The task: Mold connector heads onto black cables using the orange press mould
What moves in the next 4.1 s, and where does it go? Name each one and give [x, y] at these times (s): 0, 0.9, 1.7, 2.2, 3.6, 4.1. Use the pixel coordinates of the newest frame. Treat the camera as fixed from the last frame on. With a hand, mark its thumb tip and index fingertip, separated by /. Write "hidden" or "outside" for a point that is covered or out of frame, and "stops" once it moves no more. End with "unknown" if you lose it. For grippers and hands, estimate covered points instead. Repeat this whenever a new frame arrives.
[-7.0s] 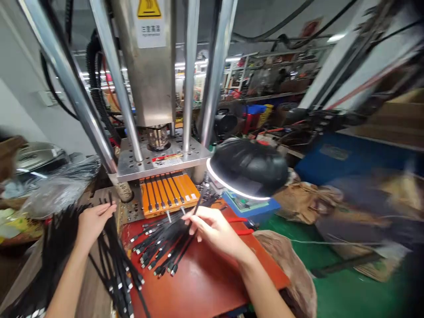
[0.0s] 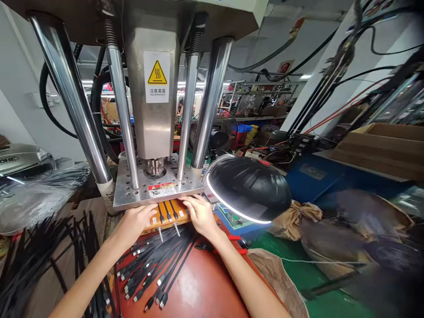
right hand: [187, 201]/[179, 199] [170, 221]/[167, 206] [180, 229]/[181, 199] [180, 225]/[181, 200] [183, 221]/[180, 204] [183, 221]/[181, 203]

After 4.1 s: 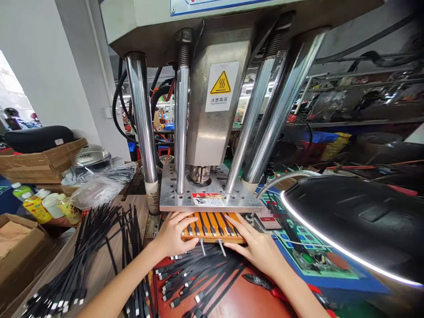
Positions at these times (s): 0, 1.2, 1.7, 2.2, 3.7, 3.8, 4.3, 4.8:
bunch of flat black cables: [208, 223] [208, 223] [203, 213] [202, 218] hidden [82, 253] [77, 258] [77, 258]
left hand: [195, 239]/[198, 219] [195, 237]/[199, 219] [170, 198]/[180, 200] [189, 197]/[188, 202] unknown

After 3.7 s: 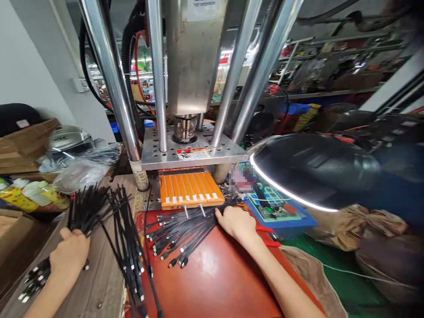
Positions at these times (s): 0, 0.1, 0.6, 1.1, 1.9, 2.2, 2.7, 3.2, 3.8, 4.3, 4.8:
flat black cable: hidden hidden hidden [108, 253] [151, 219] [174, 221] [174, 207] [172, 173] [167, 185] [164, 184] [166, 189]
flat black cable: hidden hidden hidden [208, 230] [202, 225] [194, 220] [181, 208] [177, 173] [173, 187] [171, 183] [173, 190]
right hand: [218, 209]/[226, 217] [218, 211]/[224, 219] [228, 210]/[227, 213] [219, 209]/[224, 221] [201, 218]/[201, 237] [192, 218]/[202, 240] [177, 219]/[180, 234] [169, 183]/[171, 191] [165, 171]/[169, 176] [174, 211]/[170, 196] [168, 177]/[168, 171]

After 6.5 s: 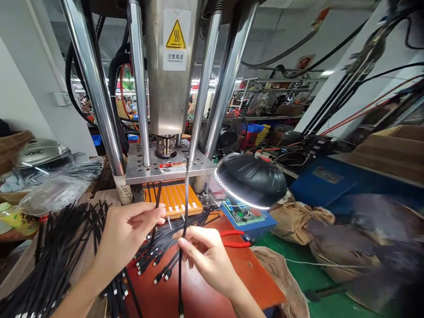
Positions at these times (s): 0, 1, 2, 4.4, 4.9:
flat black cable: [156, 218] [158, 237] [164, 197] [153, 198] [153, 198]
flat black cable: [184, 237] [176, 236] [170, 195] [163, 199] [163, 199]
flat black cable: hidden hidden hidden [106, 244] [102, 230]
left hand: [162, 210]/[163, 209] [176, 226]/[173, 217] [159, 208]/[162, 193] [109, 224]/[102, 229] [101, 218]/[101, 228]
right hand: [178, 238]/[177, 250] [170, 248]/[164, 250] [163, 197]/[169, 206] unknown

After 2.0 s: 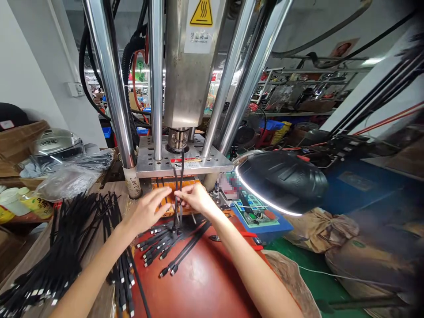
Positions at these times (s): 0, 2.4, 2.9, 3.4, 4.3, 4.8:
flat black cable: [176, 193] [165, 193] [165, 193] [165, 193] [165, 193] hidden
flat black cable: hidden [115, 233] [111, 219] [131, 182] [166, 202] hidden
flat black cable: hidden hidden hidden [164, 212] [185, 218] [185, 212]
left hand: [169, 203]/[172, 188] [118, 214]/[111, 218] [111, 208]/[110, 217] [138, 182]/[144, 175] [170, 204]/[174, 206] unknown

